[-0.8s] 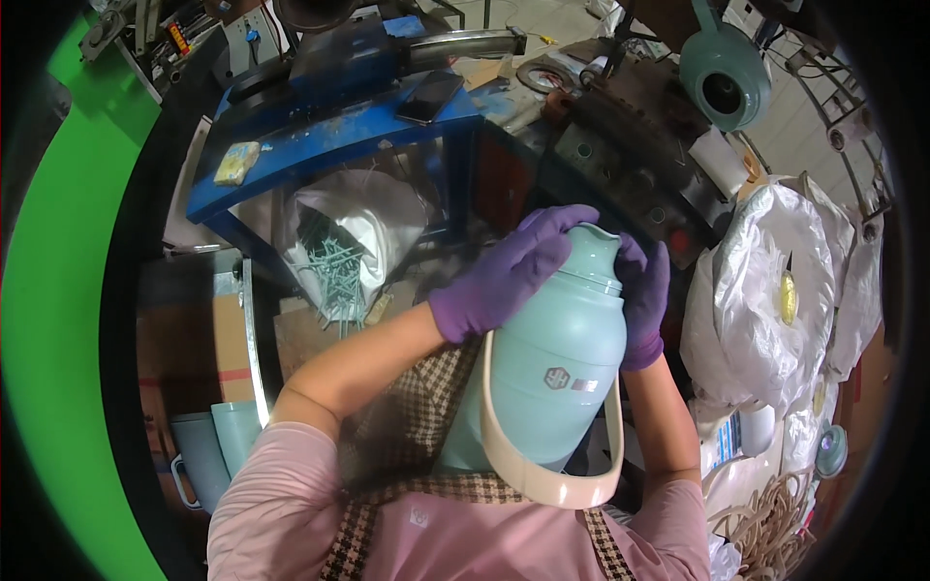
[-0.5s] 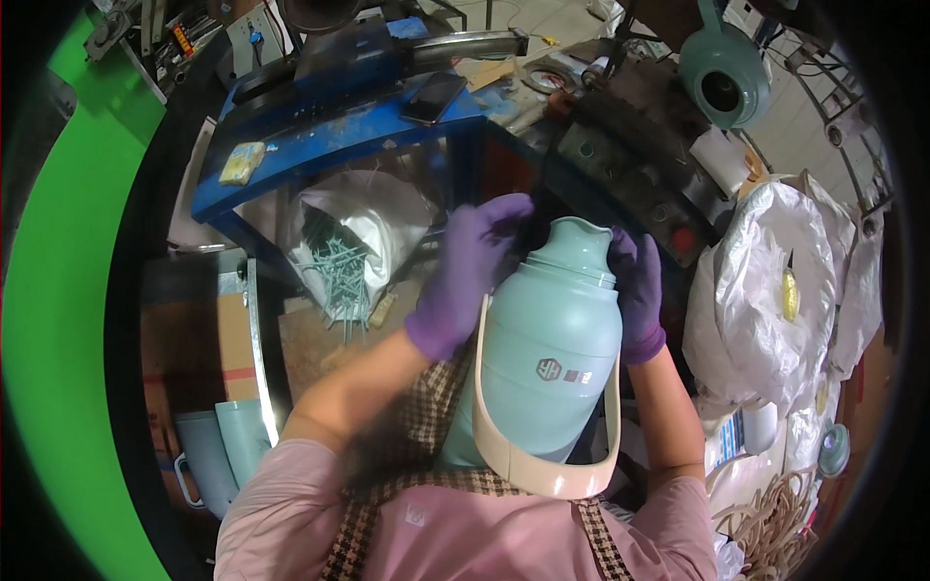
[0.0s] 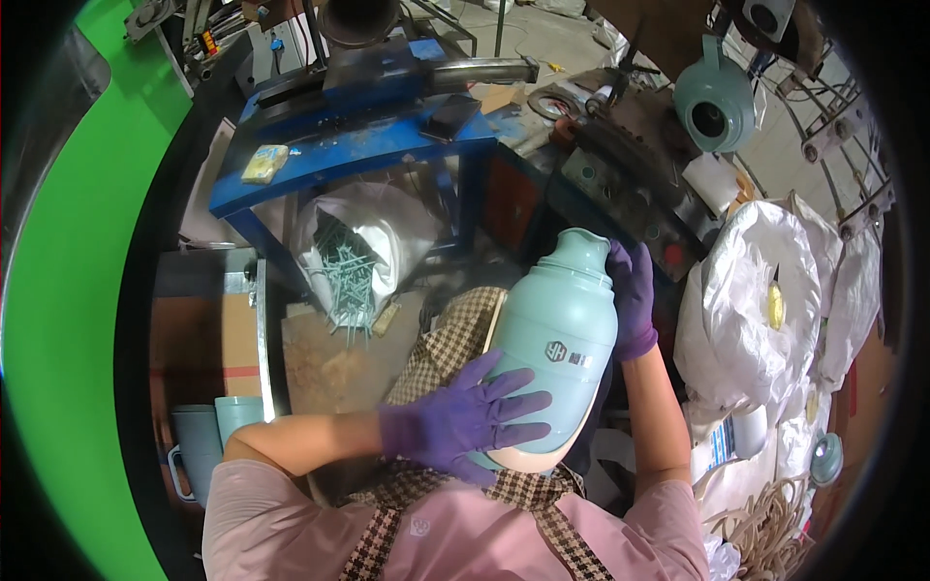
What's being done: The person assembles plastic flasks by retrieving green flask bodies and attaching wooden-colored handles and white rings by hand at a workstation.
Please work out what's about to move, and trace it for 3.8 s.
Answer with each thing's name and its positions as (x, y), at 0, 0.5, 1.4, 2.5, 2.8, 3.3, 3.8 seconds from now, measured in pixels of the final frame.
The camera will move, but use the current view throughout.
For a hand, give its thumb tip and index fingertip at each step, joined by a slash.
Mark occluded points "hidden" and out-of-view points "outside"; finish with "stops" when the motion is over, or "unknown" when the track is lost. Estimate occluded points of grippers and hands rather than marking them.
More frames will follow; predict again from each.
green flask with beige handle: (549, 349) (578, 360) hidden hidden hidden hidden hidden
green flask body: (240, 418) (240, 418) (240, 418) (203, 324) (189, 293) (377, 340) (479, 259)
left hand: (494, 473)/(542, 417) (467, 357)/(475, 304) (320, 412)/(327, 409) (249, 323)/(212, 301) (253, 280)/(231, 261) (449, 376)/(438, 322) (370, 266)/(351, 219)
right hand: (639, 246)/(599, 245) (663, 282)/(660, 256) (809, 374)/(824, 355) (571, 367)/(567, 358) (533, 372)/(531, 357) (428, 410)/(422, 372) (556, 391)/(572, 350)

